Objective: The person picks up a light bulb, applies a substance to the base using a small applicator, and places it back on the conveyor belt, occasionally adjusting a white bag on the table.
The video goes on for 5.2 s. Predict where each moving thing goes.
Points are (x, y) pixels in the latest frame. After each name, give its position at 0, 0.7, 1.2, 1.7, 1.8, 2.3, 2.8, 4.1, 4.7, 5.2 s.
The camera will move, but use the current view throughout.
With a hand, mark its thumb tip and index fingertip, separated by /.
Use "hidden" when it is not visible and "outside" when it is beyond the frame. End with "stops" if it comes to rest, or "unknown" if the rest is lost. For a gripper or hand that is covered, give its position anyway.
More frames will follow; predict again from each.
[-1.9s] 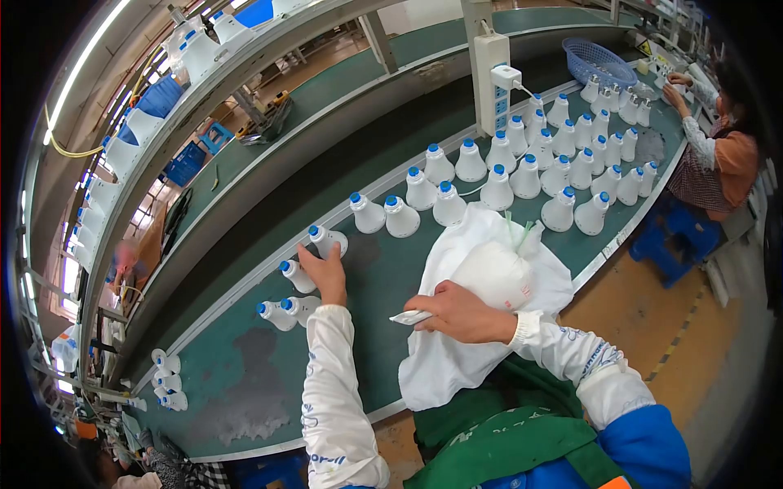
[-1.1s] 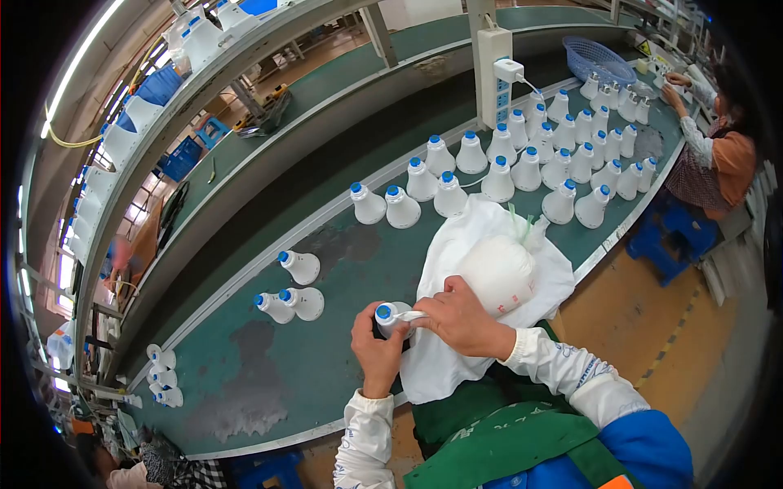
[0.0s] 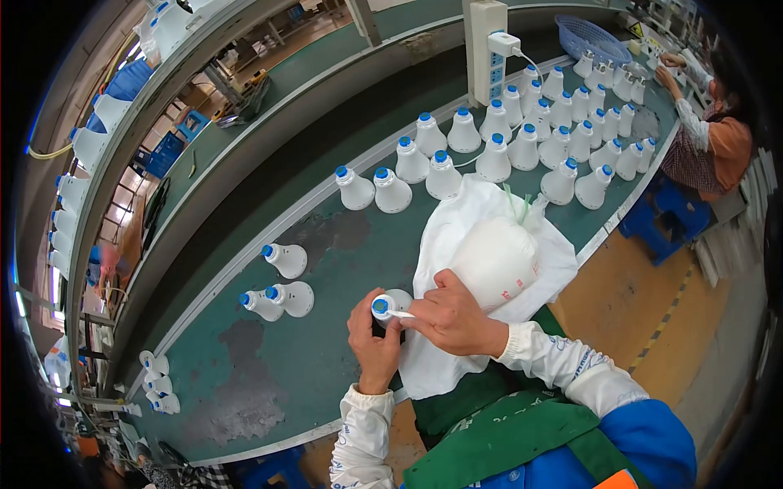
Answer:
white light bulb with blue cap: (391, 306) (390, 302) (391, 298) (392, 299) (390, 298) (391, 297) (391, 296) (392, 297) (392, 296) (367, 216)
left hand: (398, 319)/(379, 293) (402, 315)/(374, 290) (403, 312)/(376, 287) (398, 310)/(378, 291) (397, 310)/(376, 291) (399, 312)/(374, 285) (402, 309)/(375, 282) (404, 309)/(380, 284) (398, 308)/(379, 283) (371, 217)/(346, 204)

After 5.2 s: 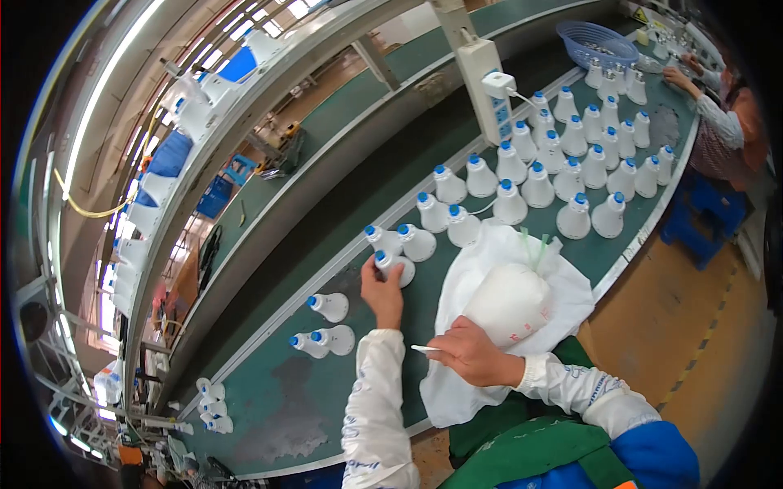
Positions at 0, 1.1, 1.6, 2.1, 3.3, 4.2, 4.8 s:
white light bulb with blue cap: (335, 339) (421, 346) stops
left hand: (399, 269)/(377, 258) (425, 353)/(409, 340) (429, 356)/(411, 339) (428, 356)/(410, 340) (425, 357)/(408, 336) (425, 357)/(411, 331) (427, 359)/(412, 328)

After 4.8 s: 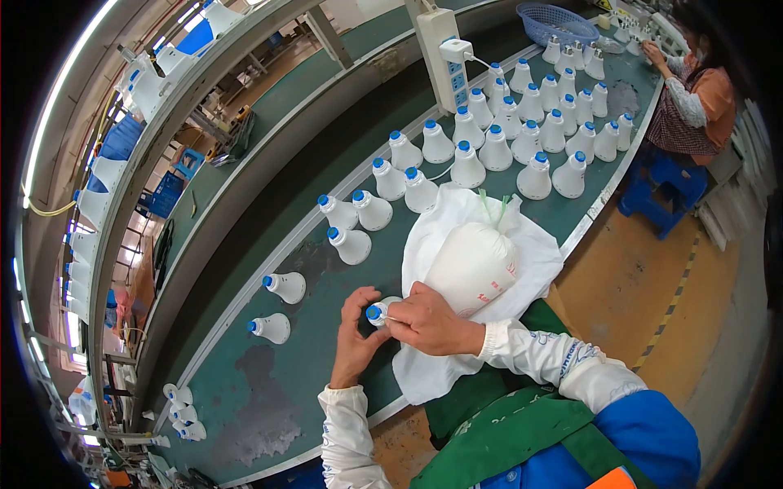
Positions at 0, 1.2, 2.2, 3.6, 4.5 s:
white light bulb with blue cap: (384, 312) (380, 312) (316, 239) stops
white light bulb with blue cap: (286, 286) (286, 286) (286, 286) (384, 321) (383, 317)
left hand: (394, 330)/(376, 298) (391, 327)/(382, 299) (323, 250)/(299, 246) (396, 324)/(377, 309) (398, 326)/(372, 304)

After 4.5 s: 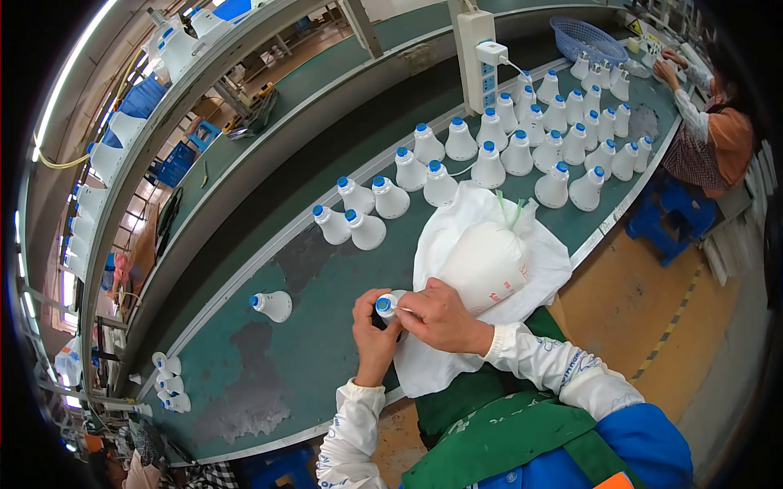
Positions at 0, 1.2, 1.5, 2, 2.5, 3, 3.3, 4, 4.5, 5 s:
white light bulb with blue cap: (390, 306) (391, 302) (392, 301) (391, 300) (392, 301) (392, 300) (392, 299) (392, 301) (349, 258) (347, 258)
left hand: (404, 316)/(381, 291) (404, 314)/(383, 285) (406, 316)/(387, 286) (404, 318)/(386, 287) (405, 319)/(388, 286) (405, 319)/(393, 286) (404, 315)/(391, 285) (405, 317)/(388, 292) (350, 257)/(331, 250) (265, 307)/(233, 311)

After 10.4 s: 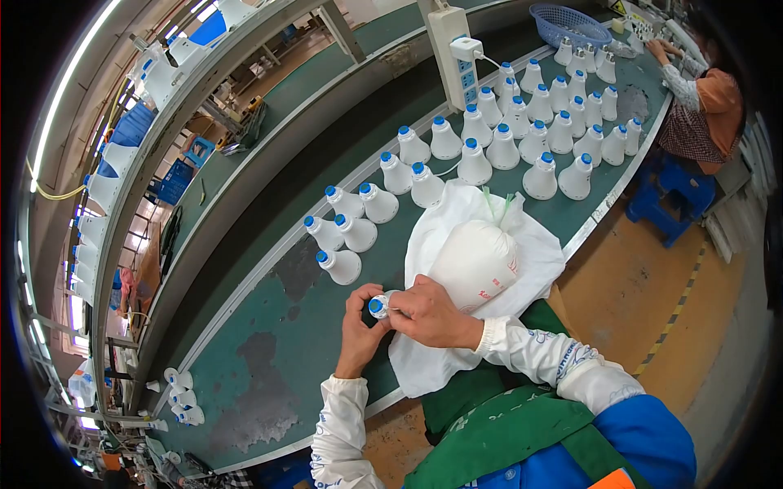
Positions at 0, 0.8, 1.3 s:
left hand: (397, 320)/(381, 293) (393, 321)/(379, 296) (379, 295)/(356, 284)
right hand: (392, 313)/(401, 315) (391, 322)/(400, 322) (415, 334)/(417, 330)

